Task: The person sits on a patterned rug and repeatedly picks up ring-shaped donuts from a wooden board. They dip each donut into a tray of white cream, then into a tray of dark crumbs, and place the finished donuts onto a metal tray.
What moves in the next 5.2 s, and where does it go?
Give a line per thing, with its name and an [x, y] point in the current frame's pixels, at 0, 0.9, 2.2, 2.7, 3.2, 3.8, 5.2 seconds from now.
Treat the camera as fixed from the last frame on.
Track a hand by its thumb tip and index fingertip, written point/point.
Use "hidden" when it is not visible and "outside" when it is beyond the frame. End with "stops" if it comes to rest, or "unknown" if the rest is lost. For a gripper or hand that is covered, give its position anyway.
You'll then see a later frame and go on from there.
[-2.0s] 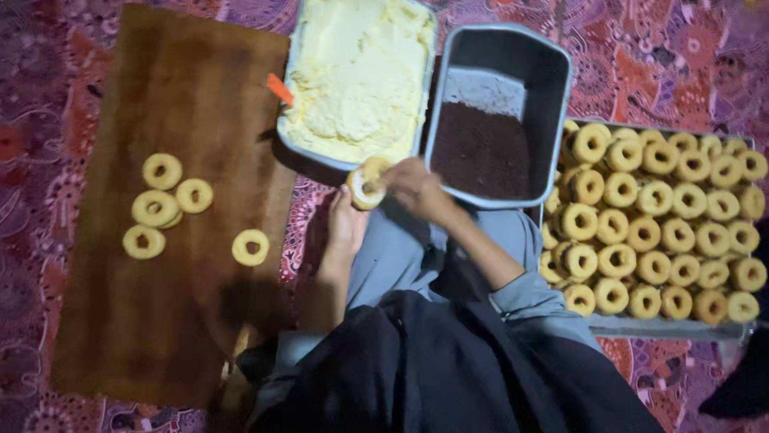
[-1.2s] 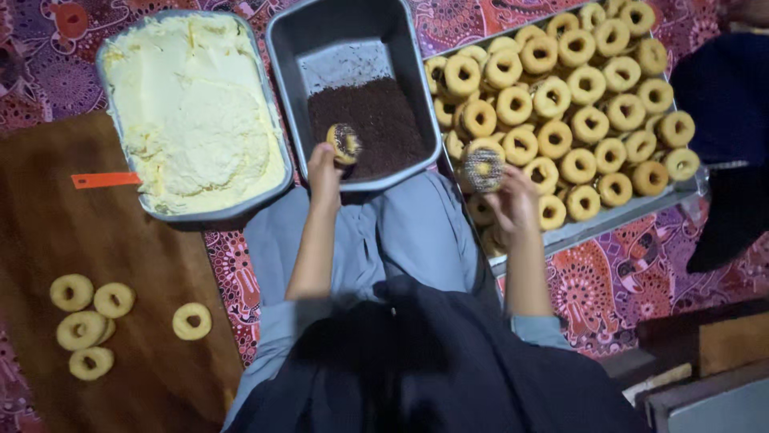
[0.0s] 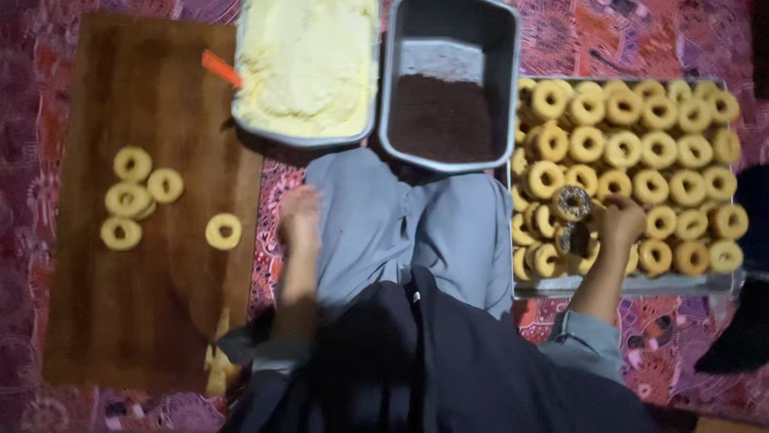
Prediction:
ring donut: [573, 202] [546, 218] stops
ring donut: [120, 232] [198, 242] [266, 147] [292, 144] [451, 137] [545, 160] [539, 175]
ring donut: [223, 231] [211, 249] [282, 178] [289, 177] [421, 137] [427, 128] [540, 134]
ring donut: [126, 200] [126, 200] [126, 200] [126, 200] [126, 200] [126, 200] [80, 206]
left hand: [293, 199]/[306, 188] [204, 243]/[184, 243] [258, 177]/[282, 160] [266, 175]/[291, 158] [419, 149]/[411, 144] [405, 122]/[421, 122] [142, 212]/[98, 207]
right hand: [605, 204]/[607, 197] [401, 189]/[395, 178] [288, 166]/[279, 155] [306, 171]/[295, 155] [463, 137]/[461, 131] [565, 155]/[562, 147] [500, 139]/[499, 125]

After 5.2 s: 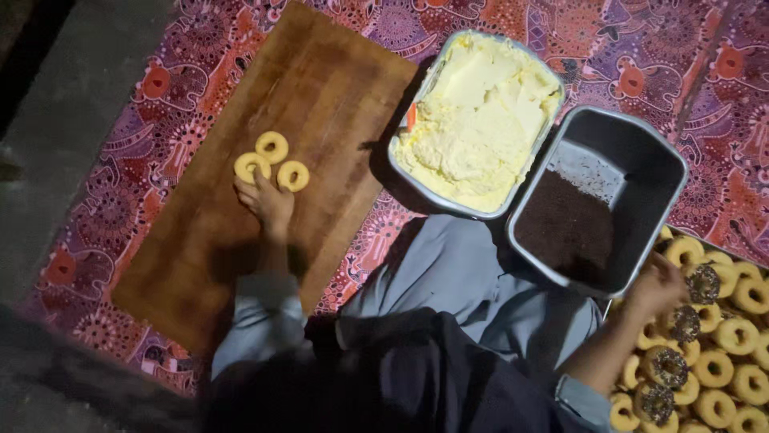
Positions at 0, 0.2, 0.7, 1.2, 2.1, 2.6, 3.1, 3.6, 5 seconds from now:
ring donut: [251, 167] [249, 169] [428, 262] [440, 218] [477, 167] [448, 189] [483, 218] [594, 241] [666, 417]
ring donut: hidden hidden [407, 259] [418, 226] [416, 208] [422, 209] [453, 217] [560, 200] [655, 389]
left hand: [282, 186]/[254, 169] [272, 182]/[250, 165] [405, 253]/[422, 246] [396, 209]/[425, 205] [393, 198]/[415, 192] [395, 202]/[420, 195] [436, 207]/[453, 199] [555, 203]/[556, 194] [593, 355]/[599, 361]
right hand: [653, 265]/[657, 251] [602, 227]/[604, 215] [428, 259]/[425, 237] [442, 229]/[444, 204] [462, 188]/[459, 178] [447, 209]/[449, 198] [476, 245]/[479, 233] [601, 249]/[601, 242] [665, 409]/[671, 395]

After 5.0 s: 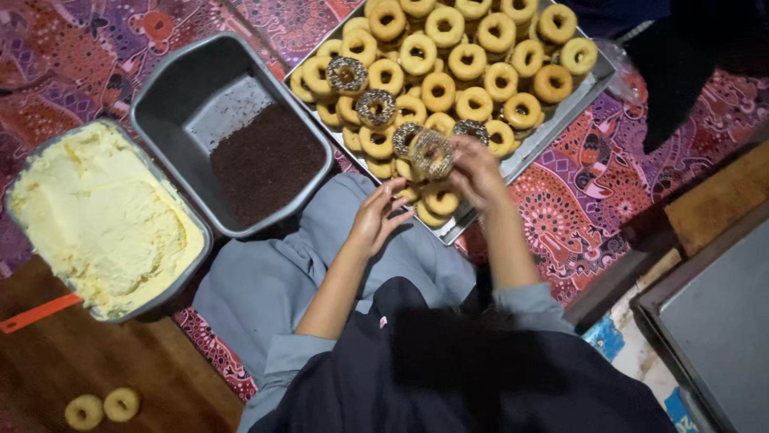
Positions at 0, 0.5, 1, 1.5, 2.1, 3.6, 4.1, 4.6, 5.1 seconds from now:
ring donut: [431, 154] [423, 125] stops
ring donut: [84, 413] [84, 413] [65, 413] [164, 363] [80, 304] [168, 269] [253, 166] [298, 161] [436, 56]
ring donut: [121, 404] [121, 404] [121, 404] [173, 364] [112, 357] [207, 277] [246, 189] [227, 193] [360, 206]
left hand: [385, 190]/[399, 182] [195, 329]/[206, 317] [127, 392]/[80, 403] [197, 334]/[172, 342] [137, 337]/[138, 338] [202, 278]/[213, 255] [258, 188]/[254, 183] [236, 194]/[235, 193] [345, 201]/[359, 191]
right hand: [455, 152]/[450, 138] [465, 89]/[466, 82] [391, 138]/[382, 131] [218, 349]/[192, 360] [137, 276]/[117, 272] [233, 259]/[215, 253] [289, 150]/[277, 145] [330, 147]/[323, 136] [461, 54]/[461, 43]

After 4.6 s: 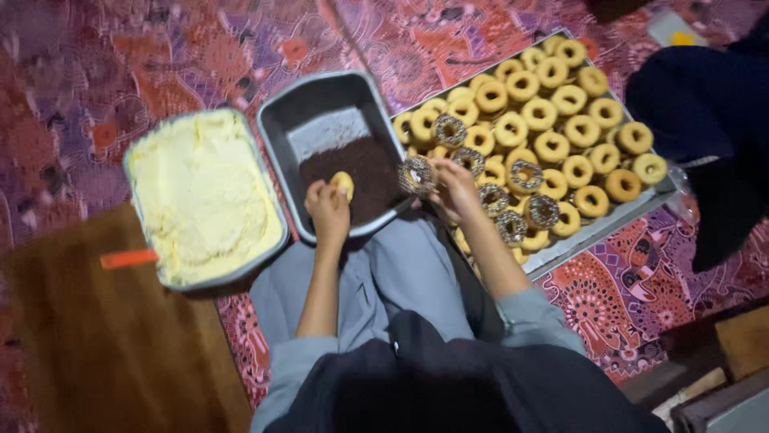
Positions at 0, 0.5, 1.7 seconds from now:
ring donut: [417, 176] [554, 121] [517, 137]
ring donut: [341, 186] [444, 232] [403, 201]
left hand: [339, 191]/[337, 189] [429, 223]/[442, 218] [341, 244]/[354, 237]
right hand: [436, 172]/[431, 162] [570, 125]/[572, 116] [415, 182]/[401, 183]

